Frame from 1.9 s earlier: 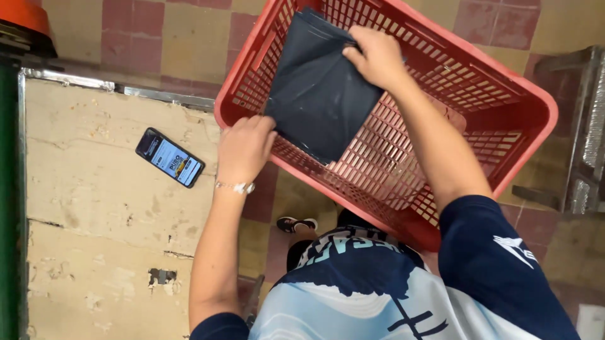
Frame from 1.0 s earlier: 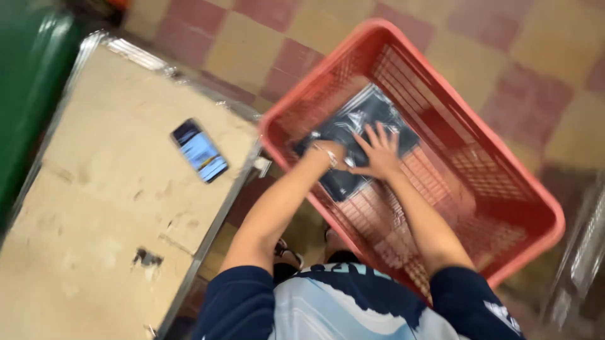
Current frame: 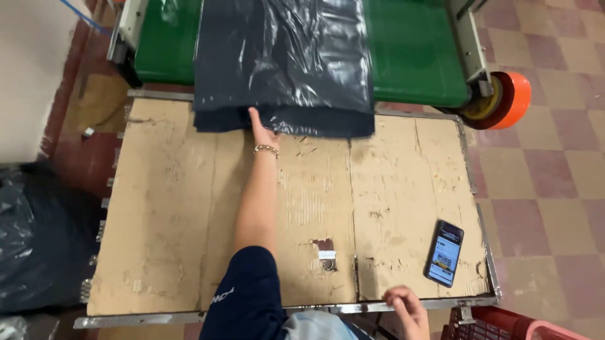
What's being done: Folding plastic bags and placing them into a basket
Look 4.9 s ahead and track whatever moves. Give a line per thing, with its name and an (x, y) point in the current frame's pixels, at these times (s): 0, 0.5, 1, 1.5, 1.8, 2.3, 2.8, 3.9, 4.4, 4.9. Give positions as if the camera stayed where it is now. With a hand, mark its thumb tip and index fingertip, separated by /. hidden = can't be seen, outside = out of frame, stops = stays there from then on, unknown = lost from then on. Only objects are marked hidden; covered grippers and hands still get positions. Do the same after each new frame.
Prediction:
black plastic bag: (284, 61) (285, 145) (293, 269) (283, 148) (284, 152) (282, 176) (281, 188) (280, 180) (284, 193) (279, 202)
left hand: (251, 108)/(265, 106) (259, 218)/(256, 216) outside (192, 203)/(169, 201) (177, 221)/(171, 223) (170, 262)/(163, 265) (256, 268)/(243, 239) (271, 164)/(272, 141) (234, 150)/(229, 126) (193, 169)/(193, 154)
right hand: (393, 300)/(386, 297) (373, 207)/(400, 188) outside (369, 198)/(374, 194) (374, 225)/(386, 212) (378, 252)/(384, 236) (315, 263)/(323, 237) (345, 108)/(366, 103) (367, 144)/(365, 138) (367, 169)/(362, 166)

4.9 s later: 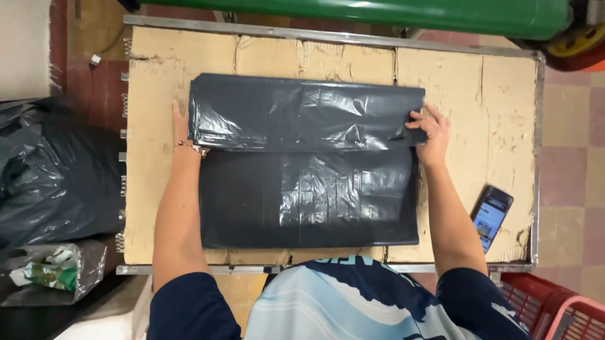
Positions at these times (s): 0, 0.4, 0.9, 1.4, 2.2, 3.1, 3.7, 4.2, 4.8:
black plastic bag: (308, 162) (316, 167) (315, 167) (319, 172) (312, 178) (314, 172) (314, 181) (353, 175) (355, 182)
left hand: (213, 122)/(211, 104) (231, 93)/(222, 70) (224, 95)/(227, 69) (196, 131)/(193, 137) (313, 212)/(311, 188) (257, 169)/(240, 137) (266, 246)/(258, 242) (284, 162)/(298, 176) (308, 171)/(297, 174)
right hand: (412, 127)/(407, 125) (401, 116)/(390, 95) (400, 101)/(398, 80) (452, 136)/(454, 139) (308, 225)/(312, 191) (367, 162)/(391, 134) (281, 244)/(281, 221) (357, 215)/(348, 214) (362, 231)/(362, 228)

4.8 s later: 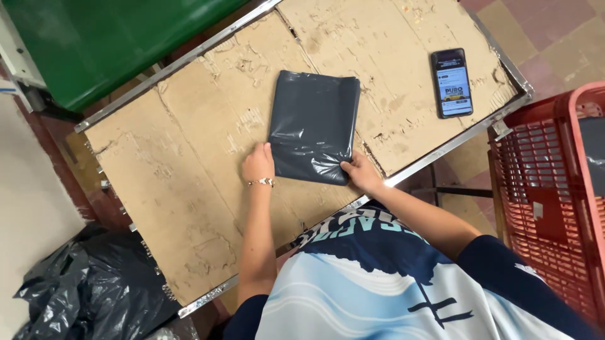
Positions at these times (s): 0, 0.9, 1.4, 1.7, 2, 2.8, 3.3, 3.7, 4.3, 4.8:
black plastic bag: (313, 127) (368, 162) outside outside outside (588, 160) outside outside hidden hidden
left hand: (268, 144)/(265, 154) (367, 156)/(360, 146) (444, 140)/(445, 123) (455, 167)/(453, 161) (458, 172)/(455, 169) (449, 173)/(445, 169) (363, 187)/(362, 182) (305, 203)/(300, 193) (244, 167)/(243, 166) (241, 166)/(242, 167)
right hand: (340, 161)/(340, 159) (399, 153)/(433, 107) outside outside outside (536, 171)/(552, 145) outside (328, 114)/(324, 88) (314, 123)/(311, 97) (315, 118)/(309, 96)

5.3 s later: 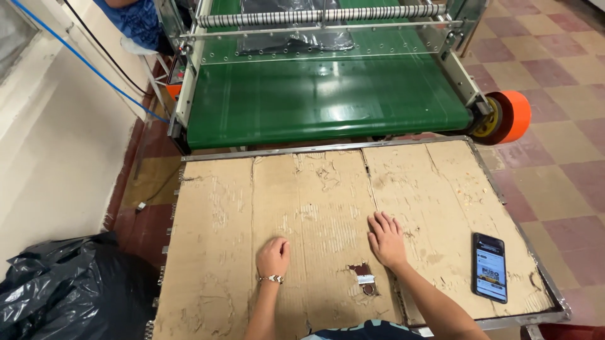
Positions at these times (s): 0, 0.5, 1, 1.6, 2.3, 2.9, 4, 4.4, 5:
black plastic bag: (295, 30) (295, 30) (295, 30) (295, 30) (295, 30) (295, 30) (327, 196) (327, 291) (347, 311)
left hand: (285, 242)/(286, 245) (288, 242)/(282, 235) (288, 242)/(287, 245) (287, 242)/(286, 246) (293, 229)/(292, 227) (300, 155)/(306, 162) (295, 255)/(311, 271) outside outside
right hand: (369, 232)/(369, 216) (370, 233)/(373, 225) (370, 233)/(373, 225) (370, 234)/(373, 225) (369, 236)/(372, 227) (368, 239)/(379, 237) (421, 217)/(402, 212) (415, 291)/(416, 274) (427, 298)/(432, 299)

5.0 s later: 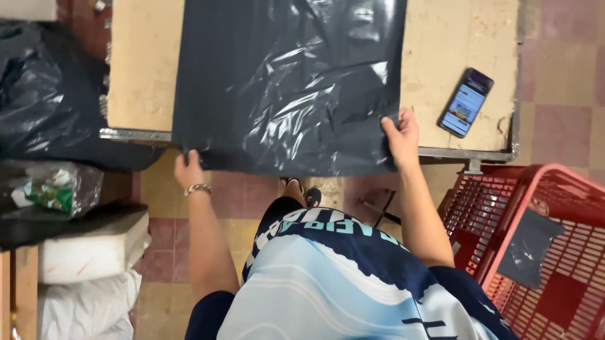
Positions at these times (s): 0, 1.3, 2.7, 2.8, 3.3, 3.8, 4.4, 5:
black plastic bag: (288, 80) (318, 59) outside outside outside outside outside outside
right hand: (386, 118)/(392, 119) (503, 229)/(488, 212) (388, 111)/(395, 116) (370, 99)/(380, 95) (309, 19)/outside outside outside outside

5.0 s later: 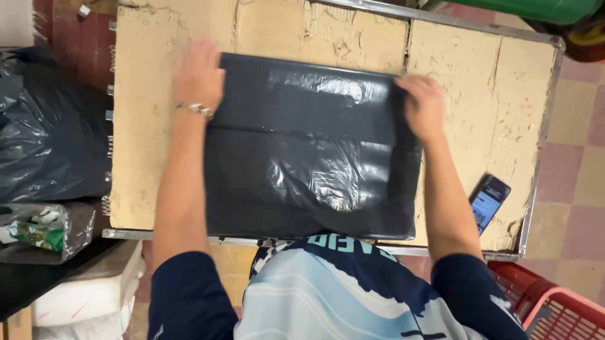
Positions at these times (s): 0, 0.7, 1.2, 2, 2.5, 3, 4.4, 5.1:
black plastic bag: (312, 146) (314, 130) (312, 138) (320, 140) (321, 127) (322, 157) (359, 152) (406, 211)
left hand: (217, 70)/(209, 45) (184, 69)/(184, 81) (216, 173)/(218, 170) (328, 135)/(328, 108) (251, 151)/(223, 115) (269, 217)/(261, 210) (321, 132)/(313, 127) (390, 201)/(386, 189)
right hand: (414, 98)/(399, 85) (468, 105)/(465, 108) (402, 188)/(403, 185) (318, 130)/(335, 100) (402, 131)/(431, 111) (285, 207)/(285, 187) (362, 201)/(368, 201) (438, 236)/(483, 228)

